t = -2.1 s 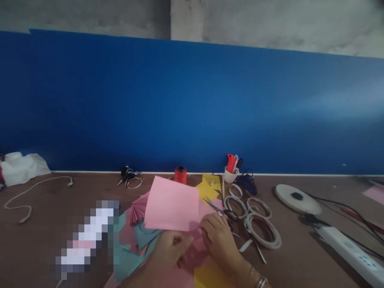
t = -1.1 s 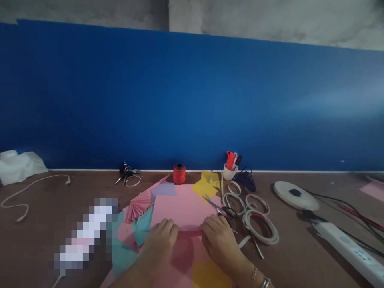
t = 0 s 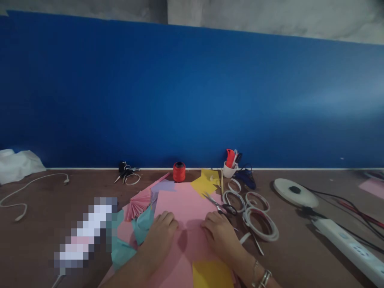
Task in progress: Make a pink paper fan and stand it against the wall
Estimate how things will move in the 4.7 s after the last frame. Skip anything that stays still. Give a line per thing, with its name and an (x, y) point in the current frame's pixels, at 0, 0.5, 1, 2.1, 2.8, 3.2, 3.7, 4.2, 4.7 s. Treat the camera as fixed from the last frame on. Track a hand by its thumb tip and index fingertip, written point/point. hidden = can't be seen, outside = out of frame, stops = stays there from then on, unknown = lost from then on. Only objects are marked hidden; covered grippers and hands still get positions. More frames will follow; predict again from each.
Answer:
pink paper sheet: (181, 210) (181, 209) (181, 208) (163, 188) (169, 188) (164, 185) (170, 188) stops
black-handled scissors: (220, 207) (220, 207) (220, 207) (220, 208) (218, 207) (205, 233) (199, 237) stops
left hand: (174, 228)/(177, 232) (172, 242)/(183, 227) (160, 233)/(167, 230) (167, 207)/(166, 210) (165, 204)/(166, 204) (163, 202)/(164, 206) (169, 205)/(169, 209) stops
right hand: (206, 226)/(203, 232) (202, 240)/(191, 229) (210, 230)/(206, 234) (236, 215)/(228, 206) (216, 211)/(213, 200) (206, 244)/(203, 241) (198, 248)/(194, 244) stops

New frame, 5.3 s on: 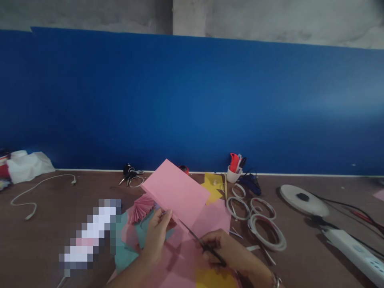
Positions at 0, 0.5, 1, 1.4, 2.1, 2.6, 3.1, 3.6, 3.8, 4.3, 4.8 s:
pink paper sheet: (176, 194) (178, 200) (180, 203) (180, 203) (183, 206) (185, 206) (188, 207) (188, 208) (190, 208) (191, 209) (193, 212)
right hand: (201, 259)/(197, 252) (200, 257)/(196, 251) (200, 259)/(195, 251) (202, 260)/(196, 253) (201, 258)/(195, 250) (202, 258)/(196, 251) (202, 258)/(197, 254) (203, 260)/(198, 256) (205, 260)/(200, 259) (204, 260)/(199, 258) (203, 261)/(202, 261)

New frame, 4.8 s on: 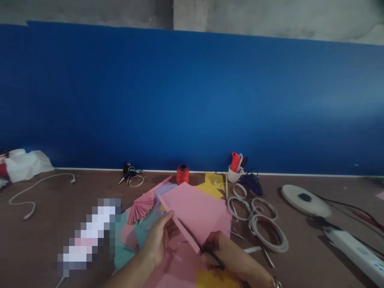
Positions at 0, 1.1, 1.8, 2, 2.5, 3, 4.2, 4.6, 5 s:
left hand: (174, 213)/(174, 214) (181, 214)/(182, 217) (180, 213)/(182, 217) (180, 214)/(183, 217) (176, 212)/(177, 211) (177, 212)/(177, 213) (177, 212)/(180, 212) (176, 212)/(179, 212) (172, 210)/(173, 208)
right hand: (204, 262)/(202, 262) (208, 265)/(194, 248) (207, 263)/(198, 253) (208, 262)/(199, 257) (204, 253)/(196, 250) (222, 275)/(195, 245) (205, 240)/(202, 258) (202, 253)/(202, 259) (207, 264)/(196, 239)

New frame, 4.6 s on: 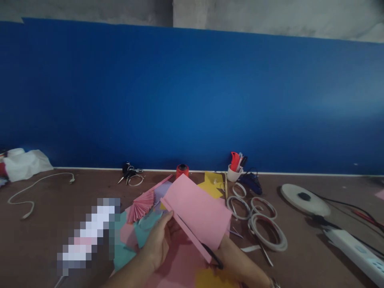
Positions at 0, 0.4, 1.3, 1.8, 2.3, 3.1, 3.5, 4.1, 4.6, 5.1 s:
pink paper sheet: (197, 211) (192, 210) (199, 213) (200, 214) (200, 214) (200, 214) (200, 215) (201, 214) (202, 215) (203, 217)
left hand: (175, 212)/(178, 211) (172, 210)/(172, 207) (180, 214)/(185, 217) (182, 216)/(185, 221) (180, 214)/(184, 218) (178, 213)/(179, 220) (178, 214)/(181, 221) (175, 210)/(178, 216) (178, 213)/(181, 221) (181, 216)/(184, 227)
right hand: (201, 253)/(201, 258) (206, 263)/(195, 238) (196, 256)/(186, 242) (195, 256)/(183, 239) (198, 257)/(185, 241) (200, 261)/(185, 251) (200, 259)/(186, 250) (201, 260)/(185, 252) (200, 260)/(186, 249) (197, 260)/(187, 254)

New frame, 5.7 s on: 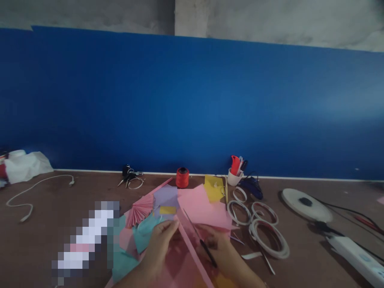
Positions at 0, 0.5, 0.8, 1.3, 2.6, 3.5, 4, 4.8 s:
black-handled scissors: (201, 241) (238, 221) (219, 219) (222, 223) stops
narrow pink paper strip: (194, 253) (193, 251) (192, 250) (197, 240) (212, 221) (223, 211) (201, 190) (236, 176)
pleated pink paper fan: (140, 211) (140, 211) (140, 211) (140, 211) (143, 209) (157, 180) (182, 193) (214, 168)
left hand: (182, 221)/(182, 233) (169, 213)/(168, 218) (167, 212)/(165, 217) (172, 213)/(174, 220) (127, 215)/(137, 216) (159, 179)/(163, 172) (188, 201)/(182, 208) (181, 194)/(184, 182)
right hand: (196, 247)/(194, 231) (242, 229)/(222, 226) (221, 223)/(217, 215) (204, 235)/(200, 234) (212, 224)/(211, 232) (223, 214)/(217, 206) (186, 199)/(182, 179) (219, 171)/(221, 178)

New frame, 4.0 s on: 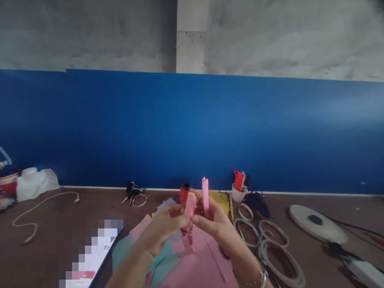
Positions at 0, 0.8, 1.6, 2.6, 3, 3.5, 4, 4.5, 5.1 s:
narrow pink paper strip: (206, 208) (238, 193) (204, 210) (194, 209) (189, 211) (184, 218) (182, 222) stops
pleated pink paper fan: (190, 210) (218, 186) (191, 198) (172, 205) (166, 203) stops
left hand: (194, 219)/(189, 227) (186, 212)/(189, 199) (184, 205)/(184, 193) (173, 200)/(171, 197) (169, 198)/(168, 195) (170, 198)/(169, 201) (171, 198)/(171, 203) (169, 197)/(171, 204) (168, 197)/(171, 205)
right hand: (192, 217)/(188, 197) (222, 188)/(225, 195) (194, 202)/(193, 206) (185, 205)/(185, 209) (187, 205)/(183, 216) (180, 214)/(180, 228) (178, 217)/(178, 231) stops

